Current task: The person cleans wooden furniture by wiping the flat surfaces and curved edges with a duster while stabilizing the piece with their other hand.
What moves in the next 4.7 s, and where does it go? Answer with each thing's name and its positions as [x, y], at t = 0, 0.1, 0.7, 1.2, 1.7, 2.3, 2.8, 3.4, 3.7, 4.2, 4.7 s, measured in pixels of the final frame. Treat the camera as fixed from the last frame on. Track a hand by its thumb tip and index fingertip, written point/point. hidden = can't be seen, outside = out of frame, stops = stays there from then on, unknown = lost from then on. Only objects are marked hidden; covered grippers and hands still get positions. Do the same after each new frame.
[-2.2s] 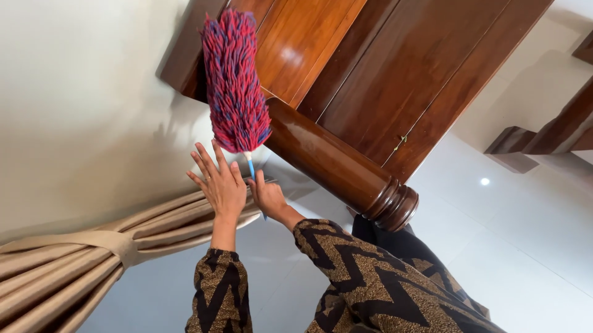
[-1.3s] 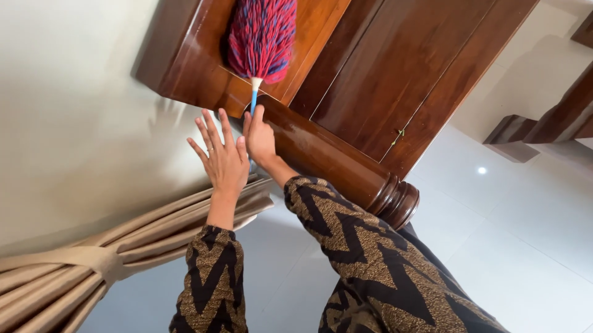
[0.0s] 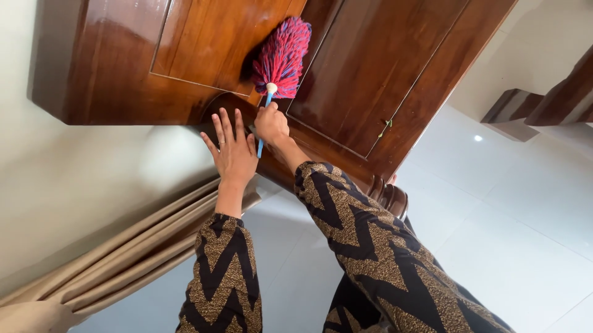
red and purple yarn duster with blue handle: [277, 70] [276, 64] outside outside outside [261, 10] [253, 17] [264, 3] outside outside outside
left hand: [251, 135]/[236, 110] [249, 135]/[234, 111] [210, 102]/[187, 75] [195, 80]/[170, 47] [221, 98]/[200, 67] [238, 106]/[219, 78] [246, 98]/[229, 70] [248, 94]/[223, 64] [258, 78]/[232, 48] [264, 66]/[242, 31] [262, 68]/[243, 34]
right hand: [260, 107]/[270, 112] [259, 105]/[268, 111] [219, 62]/[232, 64] [203, 51]/[215, 51] [228, 50]/[239, 50] [249, 64]/[259, 67] [249, 70]/[260, 72] [255, 63]/[265, 65] [261, 47]/[271, 46] stops

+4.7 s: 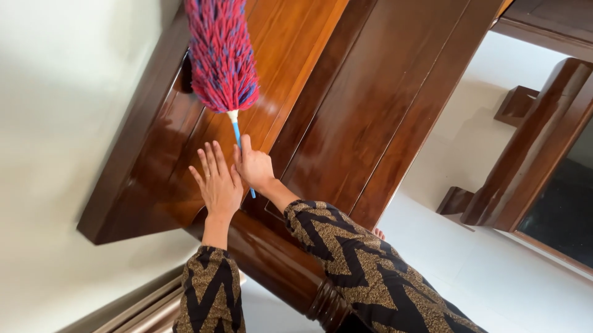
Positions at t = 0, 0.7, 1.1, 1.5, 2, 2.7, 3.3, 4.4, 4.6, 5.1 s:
red and purple yarn duster with blue handle: [227, 79] [232, 77] [229, 74] [231, 77] [235, 87] [237, 91] [227, 86] [226, 79] [221, 80] [229, 80]
left hand: [233, 166]/[214, 143] [232, 167]/[211, 144] [226, 164]/[205, 141] [225, 164]/[200, 143] [227, 172]/[204, 151] [231, 172]/[210, 151] [235, 175]/[216, 156] [233, 170]/[217, 147] stops
right hand: [234, 147]/[242, 145] [234, 138]/[243, 136] [231, 132]/[238, 130] [232, 133]/[240, 132] [239, 139]/[248, 138] [235, 140]/[244, 142] [229, 140]/[237, 140] stops

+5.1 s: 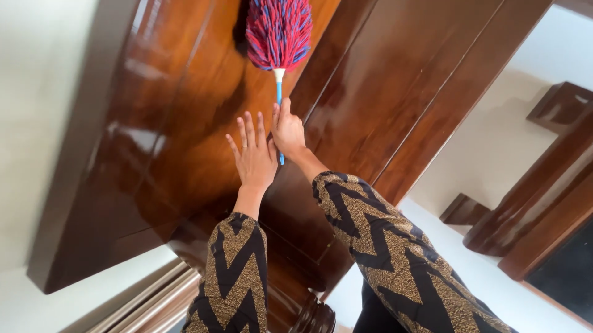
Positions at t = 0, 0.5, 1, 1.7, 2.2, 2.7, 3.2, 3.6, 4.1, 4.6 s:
red and purple yarn duster with blue handle: [279, 44] [283, 60] [279, 66] [279, 57] [280, 36] [294, 22] outside outside outside outside
left hand: [273, 140]/[259, 113] [265, 147]/[248, 122] [264, 147]/[247, 123] [265, 145]/[249, 120] [270, 139]/[253, 112] [275, 126]/[260, 99] [279, 85]/[261, 54] [288, 77]/[272, 46] [283, 76]/[263, 45] [277, 83]/[258, 53]
right hand: [274, 106]/[280, 109] [278, 110]/[285, 112] [278, 116]/[287, 119] [274, 107]/[281, 110] [272, 101]/[279, 103] [282, 92]/[290, 97] [290, 66]/[297, 67] [290, 56]/[298, 59] [284, 56]/[293, 58] [280, 63]/[289, 65]

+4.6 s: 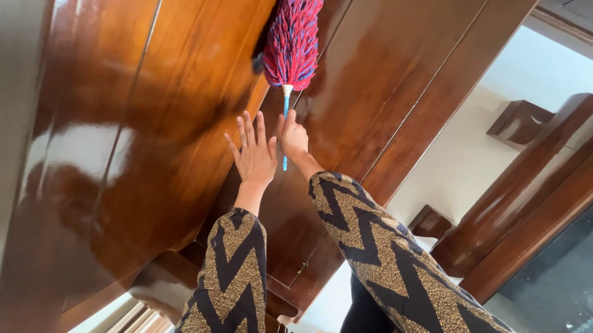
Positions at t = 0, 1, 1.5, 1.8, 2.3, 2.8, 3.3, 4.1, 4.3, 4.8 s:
red and purple yarn duster with blue handle: [291, 61] [290, 72] [297, 65] [296, 60] [294, 59] [293, 57] [290, 54] [281, 59] [278, 61] [278, 68]
left hand: [274, 138]/[258, 113] [272, 147]/[257, 123] [269, 150]/[254, 126] [269, 153]/[254, 130] [270, 154]/[256, 131] [272, 158]/[257, 135] [276, 155]/[259, 132] [271, 152]/[254, 129] stops
right hand: [278, 115]/[287, 117] [279, 117]/[286, 119] [279, 116]/[287, 118] [280, 119]/[287, 122] [278, 122]/[285, 124] [280, 121]/[287, 125] [277, 119]/[284, 121] [270, 115]/[277, 117] [266, 115]/[274, 118] [267, 123]/[275, 125]

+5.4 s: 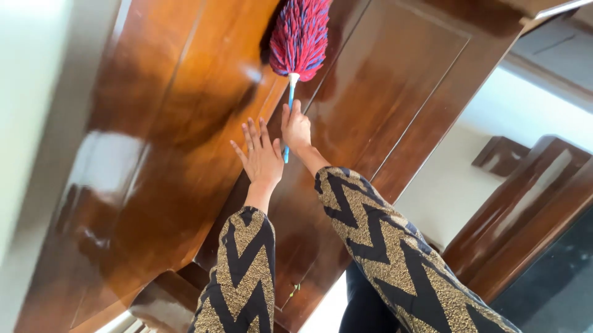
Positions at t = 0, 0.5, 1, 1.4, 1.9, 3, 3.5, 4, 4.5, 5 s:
red and purple yarn duster with blue handle: [298, 52] [293, 49] [294, 46] [292, 56] [299, 79] [305, 89] [301, 84] [297, 76] [293, 55] [300, 54]
left hand: [276, 141]/[260, 119] [279, 146]/[262, 125] [273, 147]/[259, 125] [278, 144]/[264, 123] [270, 154]/[257, 135] [269, 153]/[258, 135] [268, 153]/[256, 134] [270, 150]/[258, 131] [275, 145]/[263, 123] [285, 141]/[273, 118]
right hand: [284, 106]/[290, 110] [283, 116]/[289, 118] [285, 111]/[292, 114] [285, 105]/[292, 107] [294, 115]/[300, 118] [297, 116]/[303, 119] [291, 110]/[297, 115] [283, 106]/[289, 112] [285, 103]/[292, 108] [292, 111]/[298, 117]

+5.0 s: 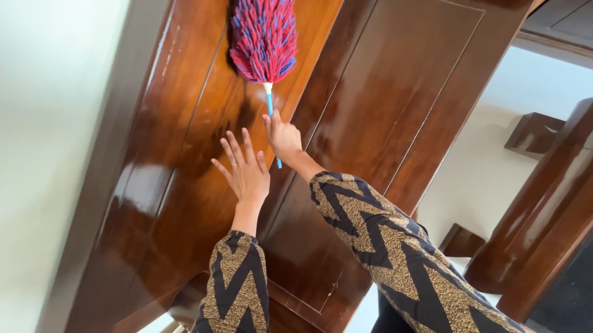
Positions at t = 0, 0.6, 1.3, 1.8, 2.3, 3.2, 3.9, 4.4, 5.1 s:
red and purple yarn duster with blue handle: [265, 56] [261, 43] [257, 63] [260, 64] [272, 63] [269, 19] [271, 16] [272, 41] [296, 123]
left hand: [259, 153]/[243, 130] [252, 148]/[232, 125] [237, 176]/[217, 155] [244, 176]/[225, 154] [252, 177]/[234, 155] [258, 139]/[245, 116] [263, 133]/[251, 110] [261, 154]/[247, 129] [286, 226]/[270, 206]
right hand: [264, 118]/[273, 121] [256, 104]/[267, 108] [255, 120]/[266, 123] [254, 119]/[265, 122] [258, 125]/[269, 127] [259, 94]/[270, 97] [260, 93]/[271, 97] [261, 114]/[272, 115] [284, 181]/[294, 180]

